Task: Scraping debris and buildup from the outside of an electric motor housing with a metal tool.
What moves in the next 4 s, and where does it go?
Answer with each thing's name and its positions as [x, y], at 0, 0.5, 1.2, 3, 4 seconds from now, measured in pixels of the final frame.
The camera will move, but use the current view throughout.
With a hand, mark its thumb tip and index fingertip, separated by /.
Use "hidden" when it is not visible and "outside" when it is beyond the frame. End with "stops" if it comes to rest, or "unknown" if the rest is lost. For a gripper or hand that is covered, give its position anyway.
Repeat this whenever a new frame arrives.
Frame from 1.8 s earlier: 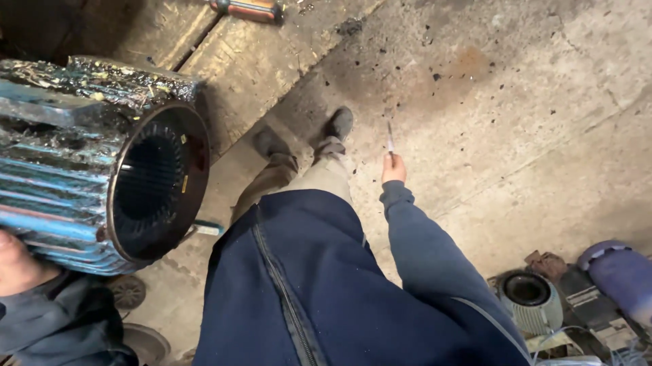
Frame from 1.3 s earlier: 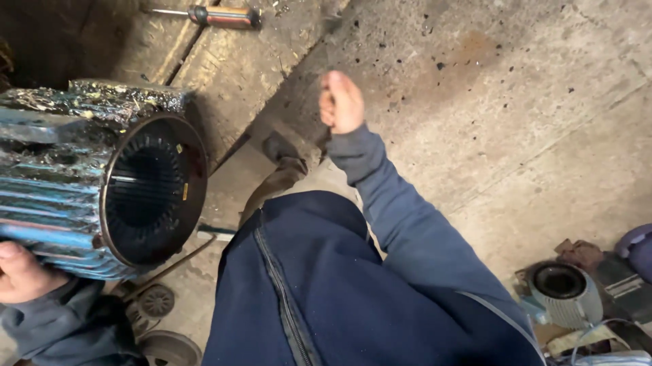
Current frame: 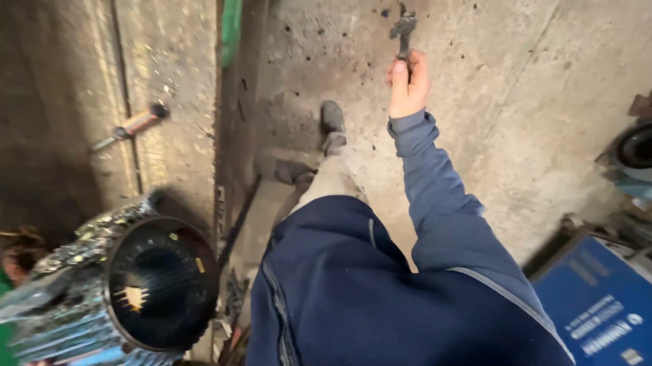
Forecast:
blue finned motor housing: hidden [118, 303] [85, 282] [85, 282] [220, 169]
metal scraping knife: [403, 49] [341, 51] [341, 122] [410, 115] [230, 219]
dark clump of greasy debris: [403, 26] [319, 27] [311, 98] hidden hidden
right hand: [402, 64]/[403, 55] [349, 74]/[351, 66] [347, 131]/[351, 116] [410, 131]/[409, 126] [262, 223]/[228, 215]

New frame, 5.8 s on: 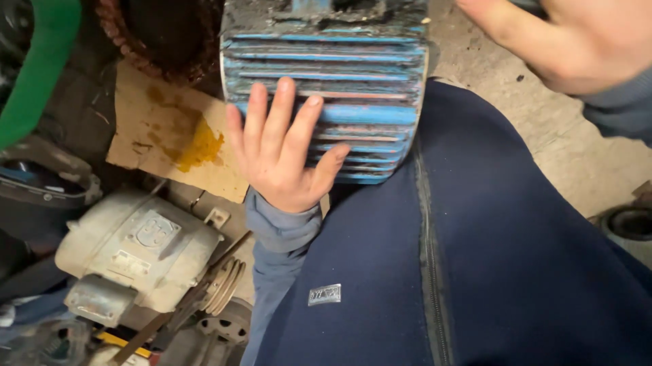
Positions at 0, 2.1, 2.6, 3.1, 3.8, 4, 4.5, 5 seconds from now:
blue finned motor housing: [326, 86] [336, 62] [336, 57] [339, 59] [335, 30] [335, 49] [351, 51] [340, 77]
metal scraping knife: hidden hidden hidden hidden outside outside outside [477, 3]
left hand: [346, 142]/[311, 95] [415, 119]/[396, 30] [424, 115]/[401, 29] [429, 119]/[405, 33] [405, 104]/[355, 40] [390, 105]/[334, 53] [358, 112]/[321, 73] [354, 109]/[317, 85]

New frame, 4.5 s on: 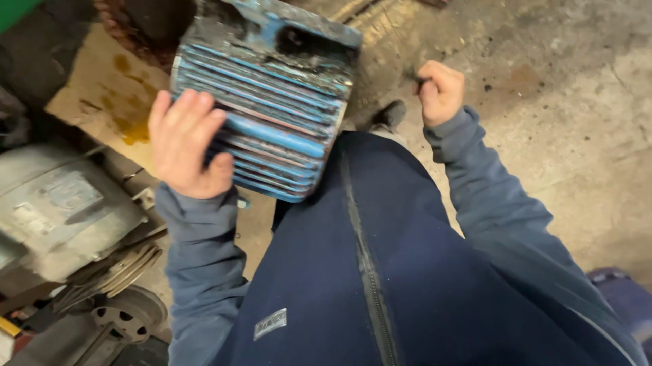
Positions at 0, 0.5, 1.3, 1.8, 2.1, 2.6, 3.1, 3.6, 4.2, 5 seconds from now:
blue finned motor housing: [265, 100] [261, 118] [272, 119] [264, 115] [260, 113] [258, 115] [259, 112] [253, 103] [242, 87] [246, 93]
metal scraping knife: [416, 79] [413, 93] [433, 85] [465, 112] [418, 84] [390, 61] [387, 71] [375, 62] [411, 96] [434, 117]
left hand: [233, 151]/[219, 111] [231, 148]/[215, 119] [233, 139]/[223, 121] [230, 134]/[221, 117] [228, 131]/[220, 116] [235, 126]/[227, 111] [236, 130]/[230, 112] [233, 126]/[228, 110] [205, 116]/[203, 103] [181, 115]/[180, 101]
right hand: [422, 79]/[416, 81] [424, 106]/[421, 117] [442, 88]/[434, 114] [457, 126]/[462, 128] [416, 91]/[422, 83] [400, 73]/[422, 80] [385, 83]/[401, 78] [383, 76]/[399, 85] [467, 71]/[457, 79] [431, 124]/[433, 125]

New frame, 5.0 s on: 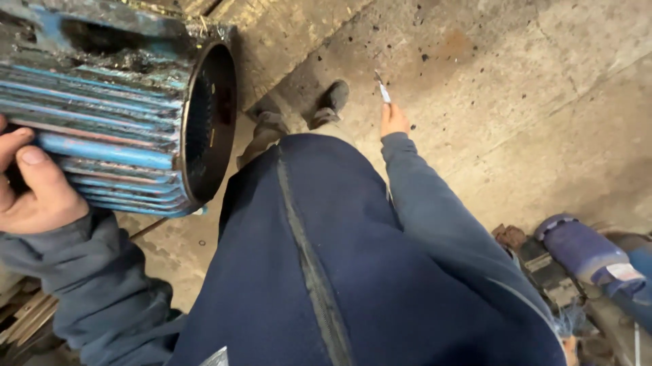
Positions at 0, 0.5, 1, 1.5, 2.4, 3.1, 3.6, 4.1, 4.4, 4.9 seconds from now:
blue finned motor housing: [117, 112] [118, 103] [92, 90] [106, 66] [142, 75] [146, 69] [134, 70] [130, 67] [123, 62] [86, 70]
metal scraping knife: [384, 93] [357, 69] [215, 66] [197, 48] [224, 67] [262, 89] [245, 70] [232, 78] [279, 105] [366, 29]
left hand: [27, 152]/[24, 136] [65, 133]/[52, 120] [61, 139]/[43, 123] [73, 134]/[60, 114] [86, 148]/[82, 132] [90, 152]/[81, 136] [83, 140]/[76, 131] [80, 137]/[75, 127] [79, 134]/[69, 122] [57, 137]/[46, 124]
right hand: [383, 101]/[386, 102] [362, 71]/[373, 61] [238, 82]/[238, 58] [215, 67]/[214, 43] [237, 74]/[248, 56] [267, 97]/[274, 92] [246, 78]/[264, 73] [249, 87]/[257, 74] [297, 110]/[297, 80] [368, 38]/[370, 46]

